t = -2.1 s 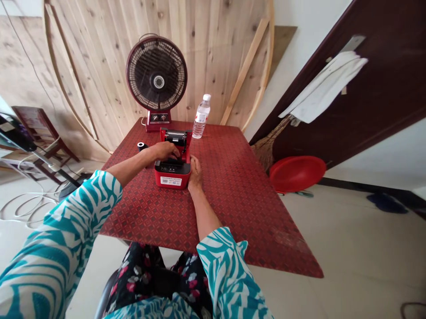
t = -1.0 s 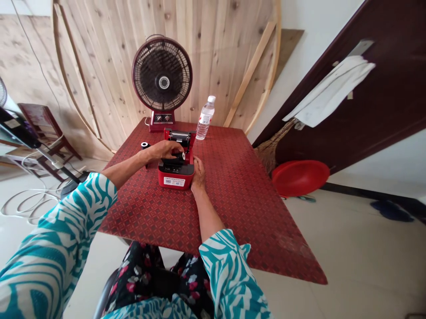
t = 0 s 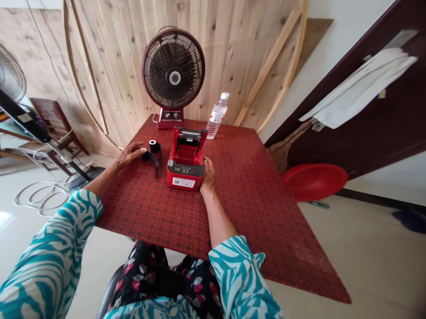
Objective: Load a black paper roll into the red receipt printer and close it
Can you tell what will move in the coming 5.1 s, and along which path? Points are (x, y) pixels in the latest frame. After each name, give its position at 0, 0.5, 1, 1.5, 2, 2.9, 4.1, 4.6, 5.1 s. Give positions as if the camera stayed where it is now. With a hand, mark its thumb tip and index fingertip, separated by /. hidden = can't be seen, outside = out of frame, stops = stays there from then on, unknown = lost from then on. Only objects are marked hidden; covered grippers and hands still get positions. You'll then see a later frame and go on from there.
black paper roll: (154, 146) (153, 146) (157, 128) (190, 153) (186, 159) stops
left hand: (145, 151)/(145, 145) (154, 149)/(152, 148) (155, 131)/(161, 124) (186, 157)/(191, 153) (188, 160)/(191, 161) (179, 164)/(180, 164) (163, 151)/(166, 147) (171, 161)/(171, 153) (171, 162)/(172, 156)
right hand: (205, 161)/(201, 157) (205, 161)/(201, 157) (205, 160)/(201, 156) (204, 160)/(200, 155) (204, 160)/(199, 155) (212, 136)/(201, 139) (207, 160)/(201, 155) stops

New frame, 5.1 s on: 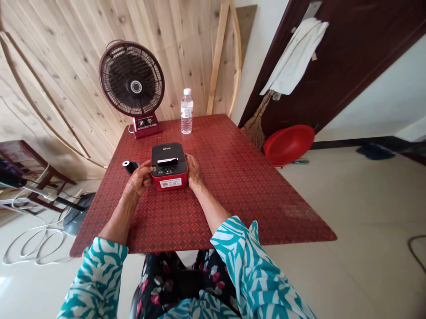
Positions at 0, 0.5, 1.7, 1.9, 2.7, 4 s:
black paper roll: (128, 167) (128, 167) (128, 167) (128, 167) (128, 167) (147, 154)
black paper roll: (168, 161) (168, 161) (166, 157) (165, 157) (139, 153) hidden
left hand: (155, 170)/(154, 163) (154, 169)/(154, 161) (156, 162)/(169, 159) (161, 160)/(171, 155) (141, 157)/(137, 151) (148, 157)/(146, 147)

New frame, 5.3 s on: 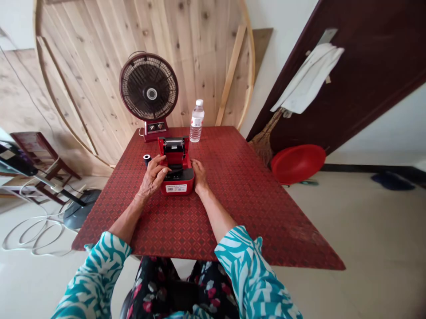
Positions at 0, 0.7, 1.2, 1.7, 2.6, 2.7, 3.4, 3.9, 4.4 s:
left hand: (166, 170)/(171, 171) (163, 174)/(166, 164) (158, 174)/(164, 166) (160, 172)/(159, 166) (161, 175)/(163, 166) (161, 175)/(163, 166) (168, 163)/(170, 161) (172, 169)/(174, 170) (174, 165)/(175, 162)

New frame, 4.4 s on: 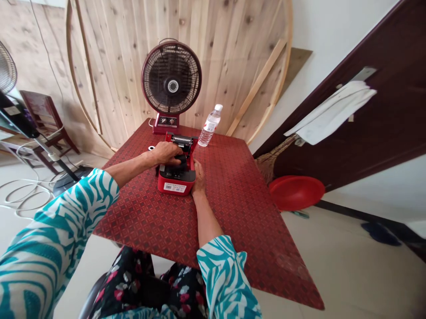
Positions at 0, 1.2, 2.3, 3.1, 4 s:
black paper roll: (178, 160) (148, 161) stops
black paper roll: (152, 149) (152, 149) (179, 157) (177, 164) (174, 165)
left hand: (178, 162)/(179, 159) (145, 153)/(144, 147) (176, 162)/(180, 154) (179, 163)/(182, 165) (172, 179)/(174, 172)

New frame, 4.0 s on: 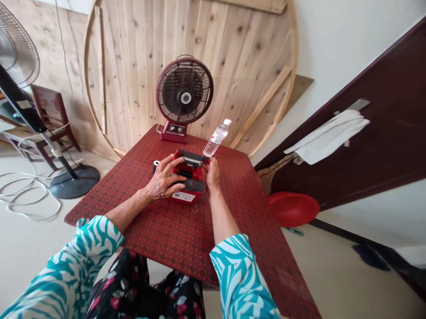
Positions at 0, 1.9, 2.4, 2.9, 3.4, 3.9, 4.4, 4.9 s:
left hand: (183, 186)/(185, 179) (174, 171)/(173, 163) (172, 172)/(173, 163) (172, 173)/(173, 163) (181, 164)/(184, 163) (185, 174)/(188, 175) (184, 173)/(187, 176) (189, 171)/(194, 169)

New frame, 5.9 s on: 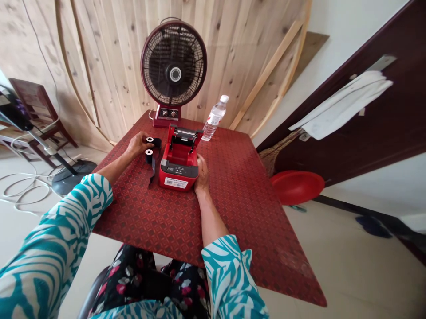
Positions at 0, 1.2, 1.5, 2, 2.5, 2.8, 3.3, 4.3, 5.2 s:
black paper roll: (149, 157) (176, 150) (181, 156) (180, 160) (180, 163) (179, 164) hidden hidden hidden
left hand: (153, 147)/(148, 141) (174, 155)/(176, 145) (177, 158)/(185, 155) (182, 153)/(184, 154) (171, 166)/(174, 166) (171, 167)/(173, 166) (169, 166)/(169, 154) (159, 153)/(162, 150) (163, 162)/(164, 154)
right hand: (200, 159)/(195, 154) (200, 158)/(195, 154) (200, 158)/(194, 154) (199, 158)/(194, 153) (202, 157)/(198, 153) (207, 134)/(199, 134) (204, 153)/(194, 153) (203, 157)/(199, 151) (201, 157)/(195, 153)

